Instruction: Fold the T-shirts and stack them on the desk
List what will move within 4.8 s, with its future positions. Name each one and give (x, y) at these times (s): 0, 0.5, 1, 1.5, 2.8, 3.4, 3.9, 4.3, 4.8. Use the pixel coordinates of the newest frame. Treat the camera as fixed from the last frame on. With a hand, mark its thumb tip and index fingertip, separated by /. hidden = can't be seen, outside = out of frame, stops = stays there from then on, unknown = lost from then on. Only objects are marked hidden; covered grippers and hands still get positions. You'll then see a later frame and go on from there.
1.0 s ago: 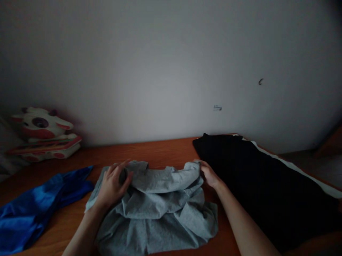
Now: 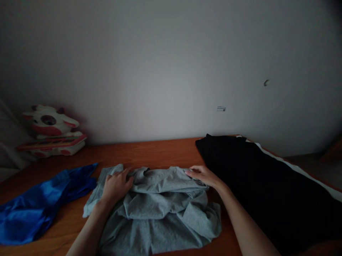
grey T-shirt: (159, 209) (158, 206) (158, 208) (158, 216) (160, 199) (160, 200) (158, 200) (159, 199) (156, 197)
left hand: (130, 176)/(131, 170) (111, 173)/(111, 168) (127, 177)/(126, 174) unknown
right hand: (186, 172)/(187, 176) (204, 162)/(199, 163) (199, 166)/(201, 165) (202, 178)/(199, 184) (201, 160)/(200, 159) (194, 169)/(194, 163) (197, 168)/(196, 163) (185, 165)/(189, 157) (183, 166)/(188, 158)

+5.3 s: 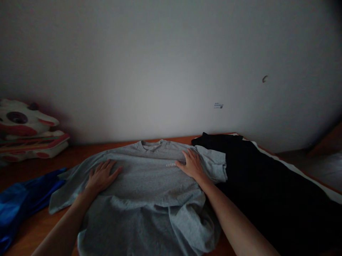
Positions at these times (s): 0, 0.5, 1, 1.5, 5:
left hand: (120, 167)/(116, 163) (96, 241)/(91, 238) outside (101, 239)/(107, 223) (137, 161)/(136, 157)
right hand: (177, 162)/(183, 152) (180, 161)/(183, 167) (219, 214)/(217, 206) (203, 231)/(201, 235) (168, 160)/(171, 151)

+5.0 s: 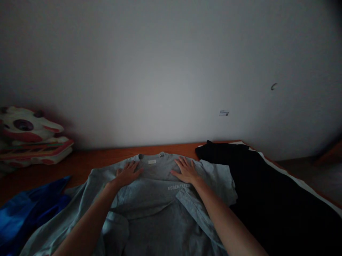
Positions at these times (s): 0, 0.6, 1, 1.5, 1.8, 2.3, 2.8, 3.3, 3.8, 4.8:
grey T-shirt: (152, 212) (151, 212) (148, 213) (148, 209) (149, 210) (149, 209) (150, 205) (147, 210) (146, 221) (144, 208)
left hand: (140, 170)/(139, 165) (146, 185)/(147, 177) (143, 197)/(139, 179) (144, 198)/(139, 179) (144, 198)/(140, 178) (140, 173)/(141, 167) (146, 168)/(146, 163) (117, 229)/(119, 207) (85, 236)/(91, 236) (203, 219)/(202, 197)
right hand: (171, 170)/(175, 160) (176, 167)/(177, 161) (172, 162)/(171, 160) (164, 158)/(163, 160) (167, 156)/(162, 157) (170, 154)/(169, 152) (176, 158)/(176, 155) (190, 200)/(190, 190) (206, 220)/(197, 211) (232, 169)/(232, 165)

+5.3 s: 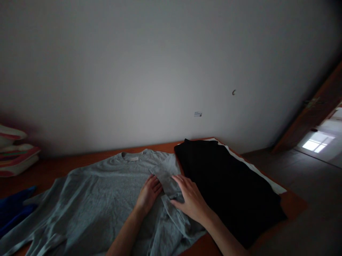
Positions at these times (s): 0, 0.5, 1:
right hand: (173, 201)/(172, 177) (190, 195)/(182, 193) (182, 198)/(177, 196)

